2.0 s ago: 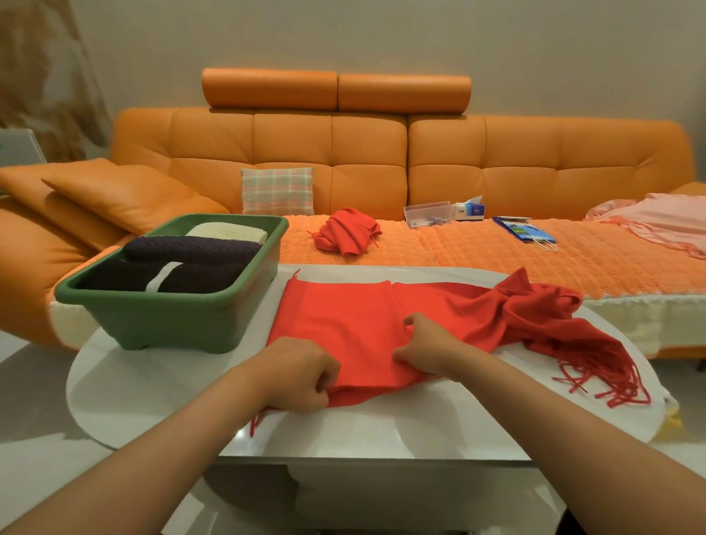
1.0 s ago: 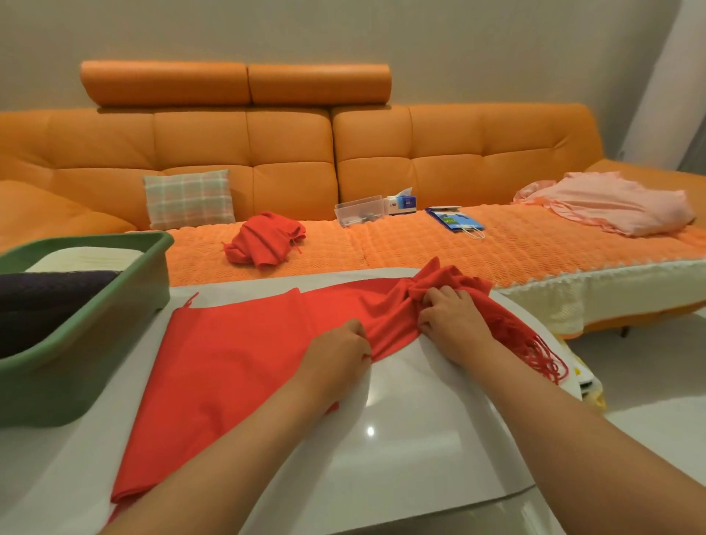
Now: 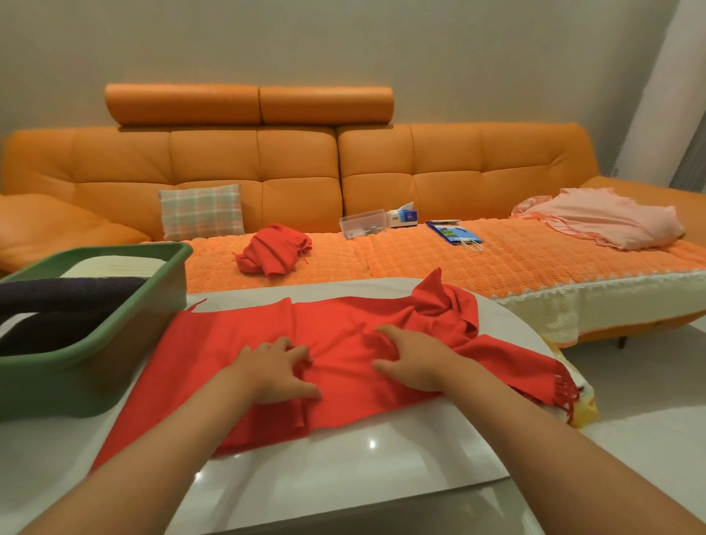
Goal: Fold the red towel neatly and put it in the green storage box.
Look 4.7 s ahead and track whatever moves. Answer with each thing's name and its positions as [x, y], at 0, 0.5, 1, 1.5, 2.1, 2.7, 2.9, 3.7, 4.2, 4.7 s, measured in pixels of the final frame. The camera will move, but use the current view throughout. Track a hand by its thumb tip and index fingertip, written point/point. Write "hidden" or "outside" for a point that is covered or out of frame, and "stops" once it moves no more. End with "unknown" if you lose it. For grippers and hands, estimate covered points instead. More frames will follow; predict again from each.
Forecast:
red fringed towel: [342, 353] [333, 326] [369, 370] [343, 373] [337, 345] [373, 336] [384, 370] [379, 352] [353, 334] [319, 363]
left hand: [323, 390]/[310, 363] [402, 347]/[394, 321] [392, 336]/[379, 307] [290, 338]/[292, 326] [143, 410]/[133, 403] [253, 288]/[250, 292] [336, 276]/[333, 276] [329, 385]/[312, 381] [259, 353]/[246, 351] [244, 324]/[243, 323]
right hand: [374, 361]/[375, 327] [466, 327]/[470, 320] [404, 323]/[404, 303] [338, 334]/[332, 315] [266, 391]/[275, 356] [303, 329]/[300, 314] [372, 293]/[357, 295] [394, 371]/[405, 367] [292, 353]/[298, 317] [326, 317]/[335, 315]

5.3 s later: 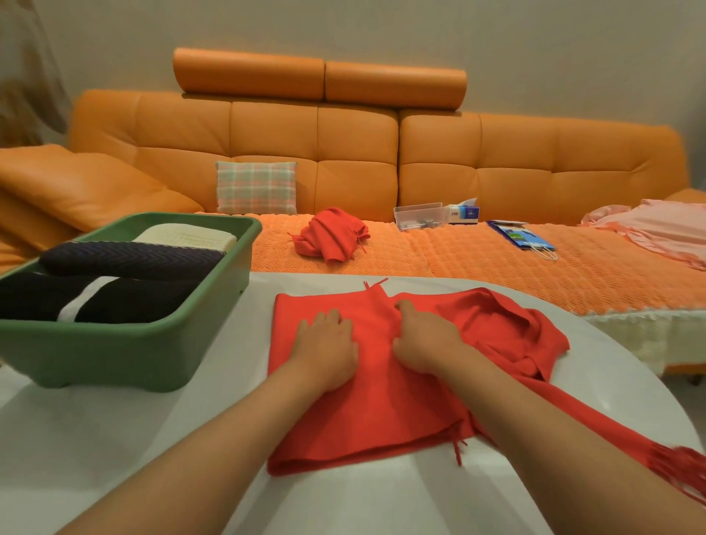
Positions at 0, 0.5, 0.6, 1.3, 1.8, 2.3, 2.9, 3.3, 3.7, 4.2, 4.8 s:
red fringed towel: [403, 375] [415, 363] [418, 365] [413, 344] [429, 364] [433, 357] [423, 351] [423, 358] [420, 371] [402, 336] [393, 346]
left hand: [357, 337]/[346, 327] [339, 370]/[339, 340] [358, 362]/[355, 335] [463, 417]/[460, 422] [409, 436]/[403, 366] [376, 440]/[379, 380] [288, 430]/[304, 424] [301, 405]/[257, 431] [351, 381]/[339, 377] [457, 390]/[450, 376] [521, 390]/[526, 404]
right hand: [399, 335]/[401, 304] [457, 415]/[456, 350] [488, 403]/[469, 351] [500, 380]/[449, 361] [529, 371]/[515, 367] [399, 401]/[421, 408] [403, 399]/[395, 426] [398, 416]/[413, 416] [482, 385]/[470, 388] [536, 363]/[520, 351] [572, 350]/[552, 333]

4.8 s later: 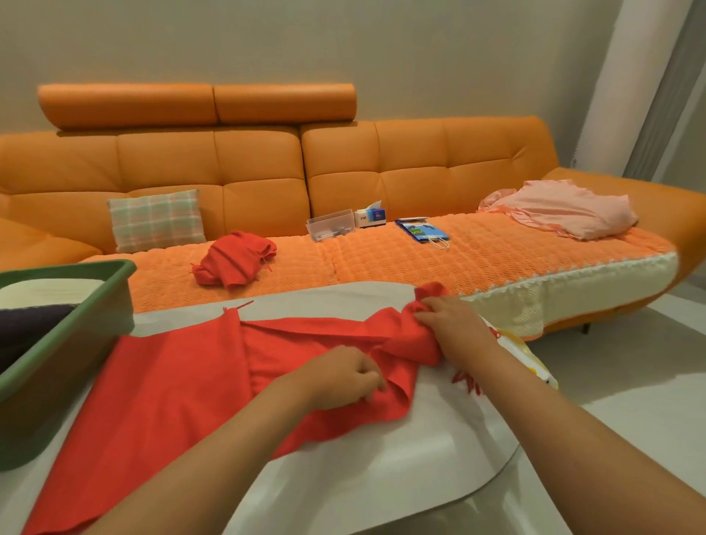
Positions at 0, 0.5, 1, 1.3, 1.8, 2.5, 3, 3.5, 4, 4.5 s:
red fringed towel: [265, 364] [266, 347] [332, 356] [324, 364] [281, 353] [327, 371] [300, 350] [284, 357] [283, 369] [270, 382]
left hand: [374, 381]/[384, 392] [360, 330]/[368, 330] [351, 273]/[356, 277] [347, 292]/[350, 274] [400, 343]/[387, 315] [369, 311]/[363, 290] [323, 359]/[316, 333] [241, 439]/[231, 388] [165, 496]/[177, 430] [63, 487]/[91, 470]
right hand: [431, 333]/[416, 320] [377, 328]/[390, 319] [401, 266]/[399, 266] [382, 290]/[365, 275] [432, 324]/[426, 320] [392, 317]/[393, 296] [341, 364]/[341, 331] [244, 420]/[247, 376] [229, 407]/[254, 403] [202, 437]/[210, 384]

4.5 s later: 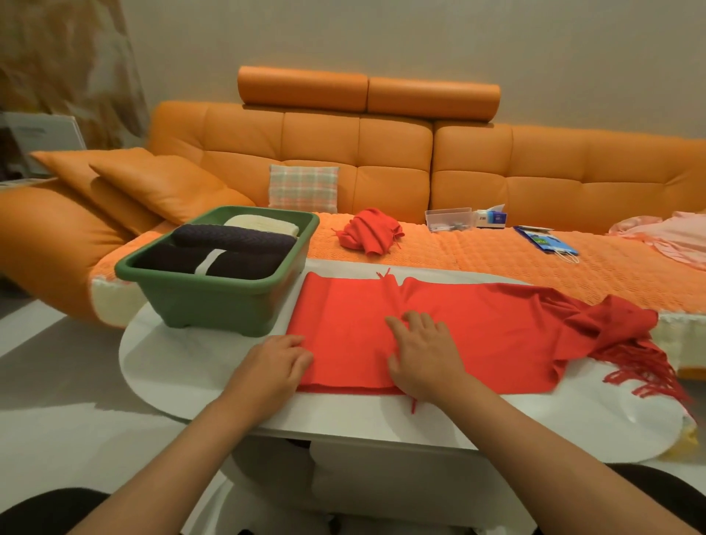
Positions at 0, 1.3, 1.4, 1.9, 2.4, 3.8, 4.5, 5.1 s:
red fringed towel: [452, 325] [508, 333] [506, 331] [442, 326] [433, 334] [431, 332] [417, 324] [447, 317]
left hand: [310, 352]/[315, 350] [486, 341]/[482, 325] [476, 353]/[464, 324] [396, 339]/[387, 330] [389, 329]/[382, 299] [392, 332]/[388, 303] [502, 368]/[494, 344] [517, 337]/[514, 347]
right hand: [392, 352]/[393, 317] [527, 349]/[530, 331] [523, 349]/[522, 325] [442, 331]/[449, 325] [439, 294]/[439, 279] [403, 307]/[414, 288] [549, 342]/[522, 331] [566, 328]/[564, 343]

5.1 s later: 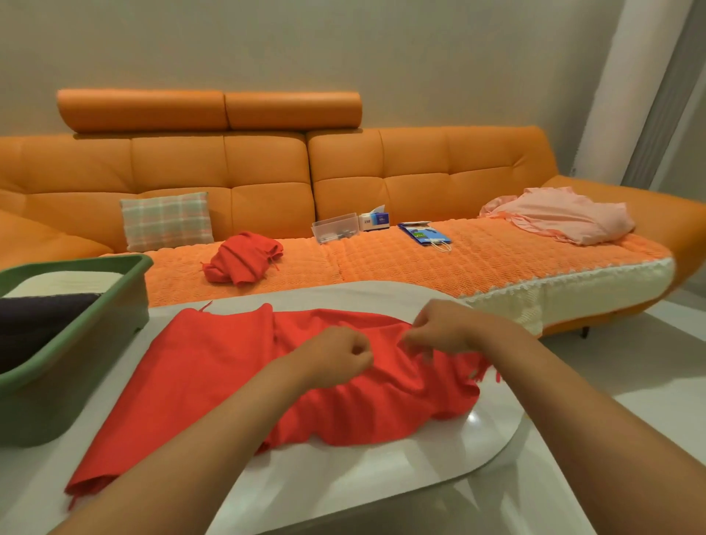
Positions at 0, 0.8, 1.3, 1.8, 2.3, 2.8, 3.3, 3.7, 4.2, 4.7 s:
red fringed towel: [287, 353] [319, 370] [330, 367] [336, 364] [312, 376] [298, 364] [268, 353] [306, 352] [312, 352] [233, 359]
left hand: [365, 356]/[363, 369] [358, 310]/[371, 309] [376, 285]/[379, 287] [343, 309]/[358, 302] [245, 329]/[256, 315] [223, 347]/[212, 320] [338, 337]/[343, 325] [467, 377]/[455, 360] [457, 333]/[453, 346] [296, 308]/[313, 304]
right hand: [407, 336]/[410, 350] [452, 358]/[453, 349] [437, 290]/[444, 299] [387, 332]/[391, 308] [296, 330]/[298, 312] [220, 352]/[229, 324] [363, 330]/[362, 318] [471, 346]/[458, 330] [479, 321]/[457, 313] [343, 353]/[313, 362]

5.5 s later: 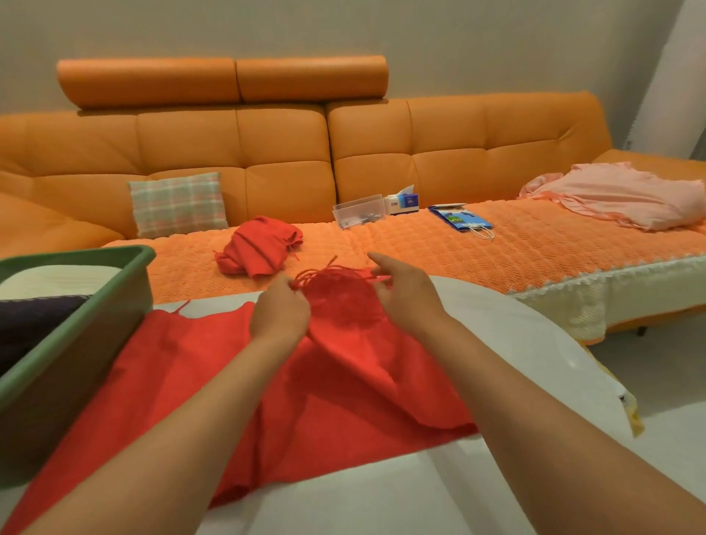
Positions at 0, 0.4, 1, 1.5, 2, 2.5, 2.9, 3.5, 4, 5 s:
red fringed towel: [287, 386] [267, 401] [257, 416] [264, 406] [260, 414] [270, 407] [276, 393] [276, 392] [289, 377] [248, 401]
left hand: [292, 291]/[293, 286] [313, 354]/[338, 330] [290, 380]/[333, 332] [255, 385]/[298, 357] [262, 393]/[277, 379] [300, 377]/[295, 395] [309, 331]/[319, 318] [317, 327]/[316, 309] [394, 297]/[425, 288] [268, 342]/[276, 317]
right hand: [376, 282]/[367, 255] [331, 366]/[363, 370] [347, 387]/[297, 385] [350, 368]/[325, 371] [333, 421]/[315, 364] [394, 393]/[373, 388] [348, 329]/[341, 305] [350, 334]/[352, 307] [431, 332]/[446, 335] [288, 356]/[287, 340]

